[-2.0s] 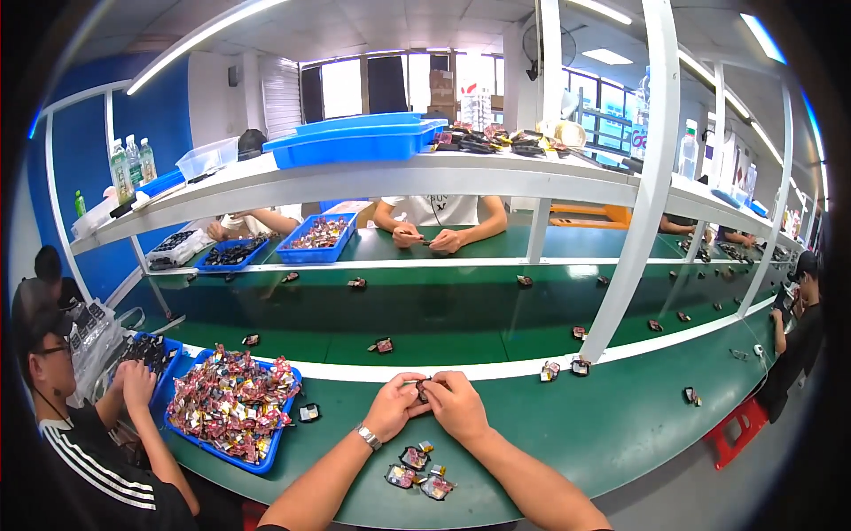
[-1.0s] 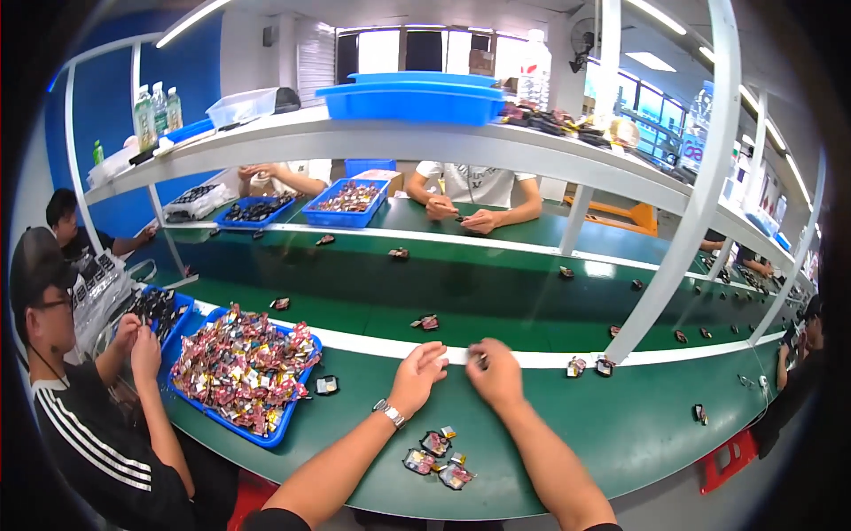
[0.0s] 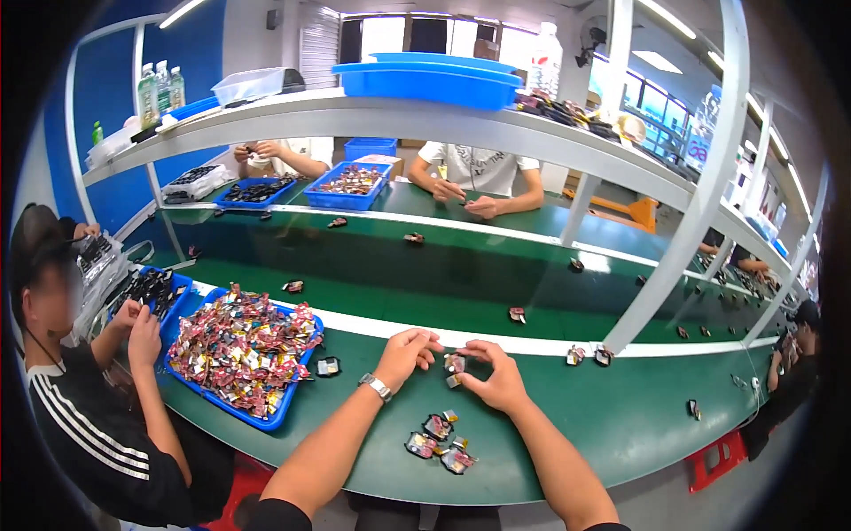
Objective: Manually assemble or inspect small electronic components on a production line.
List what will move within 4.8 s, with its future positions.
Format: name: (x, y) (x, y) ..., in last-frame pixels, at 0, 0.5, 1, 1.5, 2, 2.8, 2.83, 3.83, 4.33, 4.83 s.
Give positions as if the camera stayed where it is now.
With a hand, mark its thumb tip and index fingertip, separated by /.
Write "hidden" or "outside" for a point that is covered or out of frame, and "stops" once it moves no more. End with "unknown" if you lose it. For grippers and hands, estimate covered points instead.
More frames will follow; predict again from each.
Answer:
left hand: (422, 334)/(431, 337) (442, 362)/(454, 347) (446, 368)/(456, 351) (447, 368)/(457, 354) (445, 362)/(453, 353) (443, 359)/(448, 350) stops
right hand: (459, 374)/(468, 343) (462, 377)/(458, 360) (460, 375)/(459, 369) (456, 378)/(454, 372) (453, 375)/(452, 367) (453, 369)/(450, 360) (452, 369)/(450, 360) (451, 366)/(448, 355) stops

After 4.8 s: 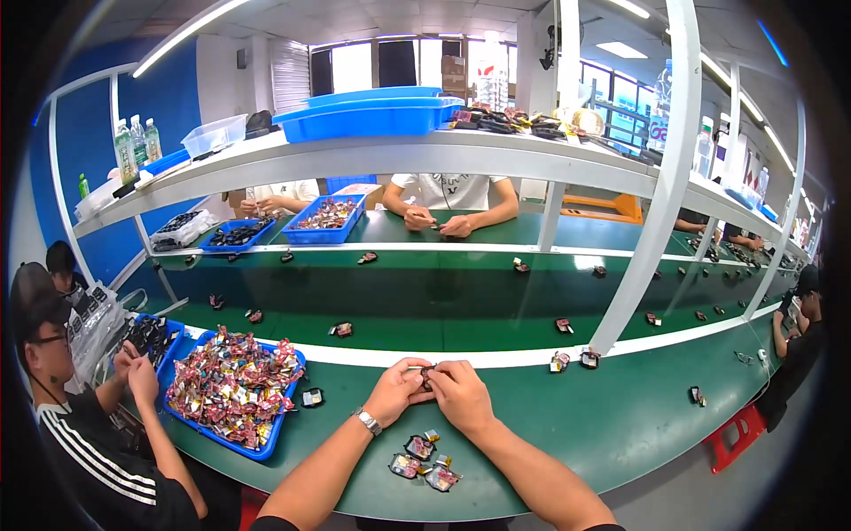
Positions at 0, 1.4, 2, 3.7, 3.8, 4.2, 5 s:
black casing with red circuit board: (428, 377) (465, 327) (503, 330) stops
black casing with red circuit board: (342, 329) (342, 329) (340, 348) (436, 383) (439, 382) (442, 382) (454, 378)
left hand: (421, 376)/(429, 366) (392, 358)/(393, 351) (381, 352)/(376, 349) (426, 379)/(434, 370) stops
right hand: (434, 381)/(432, 373) (448, 337)/(457, 323) (396, 351)/(404, 332) (442, 390)/(443, 384) (441, 391)/(443, 385) (440, 389)/(439, 384) (436, 390)/(434, 383)

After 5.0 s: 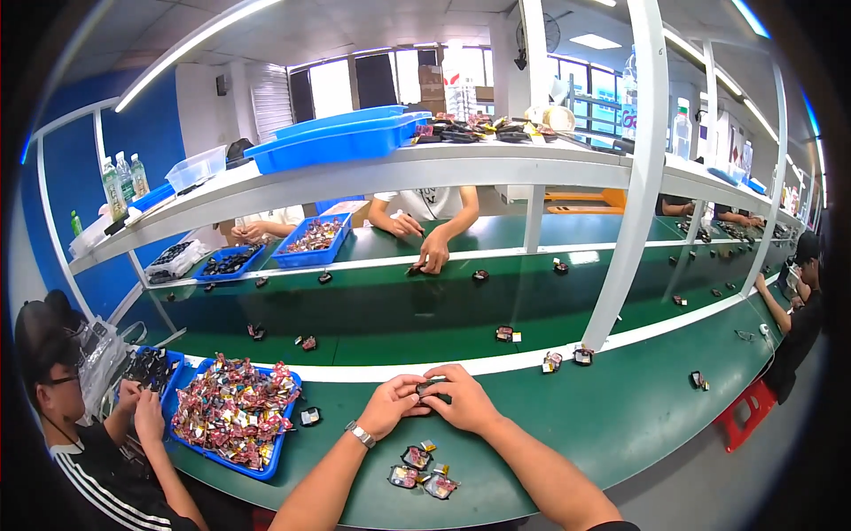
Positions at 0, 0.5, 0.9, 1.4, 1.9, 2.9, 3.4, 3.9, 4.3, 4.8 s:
black casing with red circuit board: (427, 389) (426, 391) (426, 389) (424, 390) (424, 386) (421, 388) (421, 384) (467, 368) (453, 337) (478, 335)
black casing with red circuit board: (307, 342) (307, 342) (307, 342) (307, 342) (307, 342) (307, 342) (307, 342) (307, 342) (307, 342) (385, 337)
left hand: (418, 397)/(425, 381) (417, 393)/(423, 381) (416, 393)/(420, 381) (415, 393)/(420, 381) (413, 390)/(417, 378) (415, 389)/(420, 377) (412, 387)/(416, 375) (396, 373)/(399, 380) (388, 371)/(386, 383) (392, 368)/(386, 384)
right hand: (430, 401)/(428, 395) (428, 399)/(425, 392) (425, 402)/(419, 394) (424, 398)/(421, 391) (423, 399)/(417, 390) (426, 391)/(425, 385) (422, 392)/(420, 382) (459, 374)/(463, 356) (441, 346)/(448, 326) (388, 344)/(404, 320)

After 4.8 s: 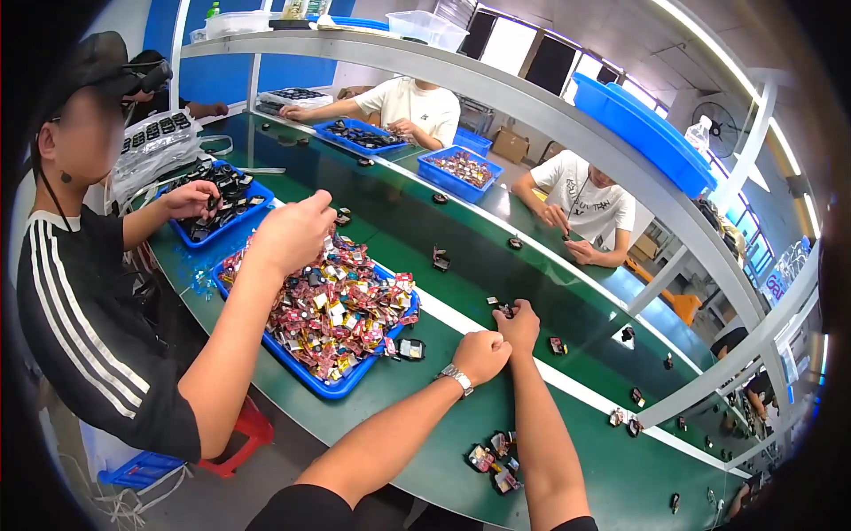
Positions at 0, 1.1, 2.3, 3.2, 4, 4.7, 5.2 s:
black casing with red circuit board: (504, 309) (582, 390) (558, 394) (554, 388) (551, 381) (537, 374) (529, 376)
left hand: (503, 344)/(487, 354) (508, 368)/(517, 359) (506, 380)/(516, 371) (509, 374)/(517, 366) stops
right hand: (495, 315)/(519, 302) (519, 393)/(523, 374) (512, 394)/(513, 388) (515, 387)/(516, 378) (515, 385)/(519, 373) (521, 382)/(527, 374) (524, 380)/(527, 375)

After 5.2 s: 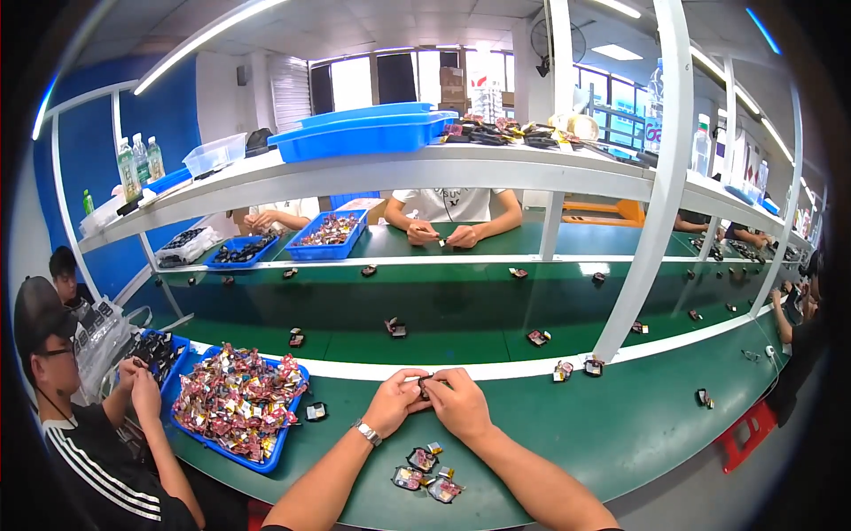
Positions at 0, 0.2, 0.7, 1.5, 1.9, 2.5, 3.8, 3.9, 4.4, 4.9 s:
black casing with red circuit board: (424, 388) (425, 388) (422, 384) (491, 334) stops
black casing with red circuit board: (395, 327) (395, 327) (395, 327) (414, 323) (408, 402) (425, 398) (428, 402) (432, 401) (435, 398) (436, 393)
left hand: (419, 388)/(425, 375) (419, 388)/(426, 375) (417, 385)/(421, 372) (413, 373)/(417, 369) (412, 375)/(425, 384) (426, 394)/(436, 380) (429, 404)/(438, 387) (429, 403)/(438, 387) (425, 397)/(434, 385) (423, 395)/(430, 384)
right hand: (432, 391)/(430, 385) (432, 391)/(430, 386) (423, 397)/(423, 381) (422, 337)/(440, 318) (441, 405)/(434, 375) (444, 413)/(441, 402) (438, 409)/(436, 404) (436, 410)/(436, 405) (433, 406)/(433, 399) (431, 406)/(426, 395)

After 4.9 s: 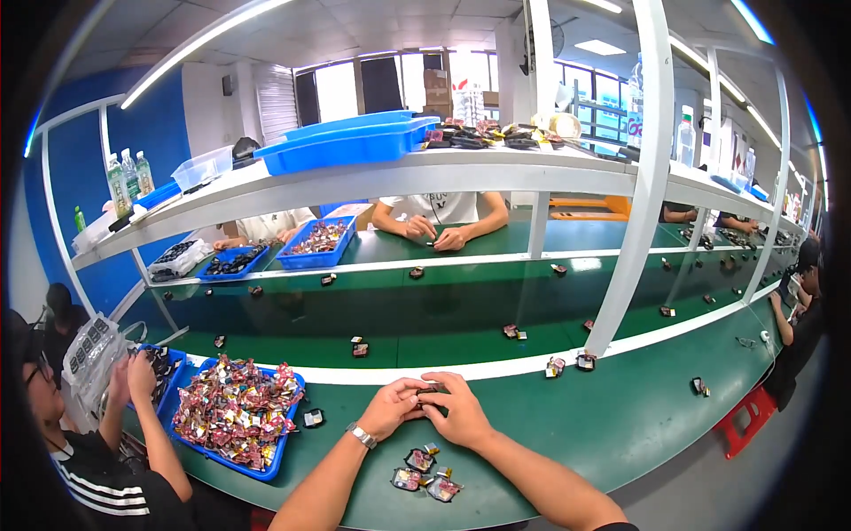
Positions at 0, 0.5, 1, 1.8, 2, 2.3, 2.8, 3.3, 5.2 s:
black casing with red circuit board: (428, 394) (427, 392) (428, 394) (428, 392) (433, 388) (427, 387) (424, 392) (424, 392) (476, 340)
black casing with red circuit board: (359, 348) (359, 348) (359, 348) (359, 348) (359, 348) (359, 348) (359, 348) (359, 348) (377, 405)
right hand: (426, 407)/(421, 397) (427, 404)/(423, 394) (428, 404)/(426, 395) (429, 403)/(426, 395) (429, 404)/(423, 394) (429, 402)/(425, 391) (432, 395)/(431, 388) (432, 396)/(430, 389) (436, 408)/(432, 370)

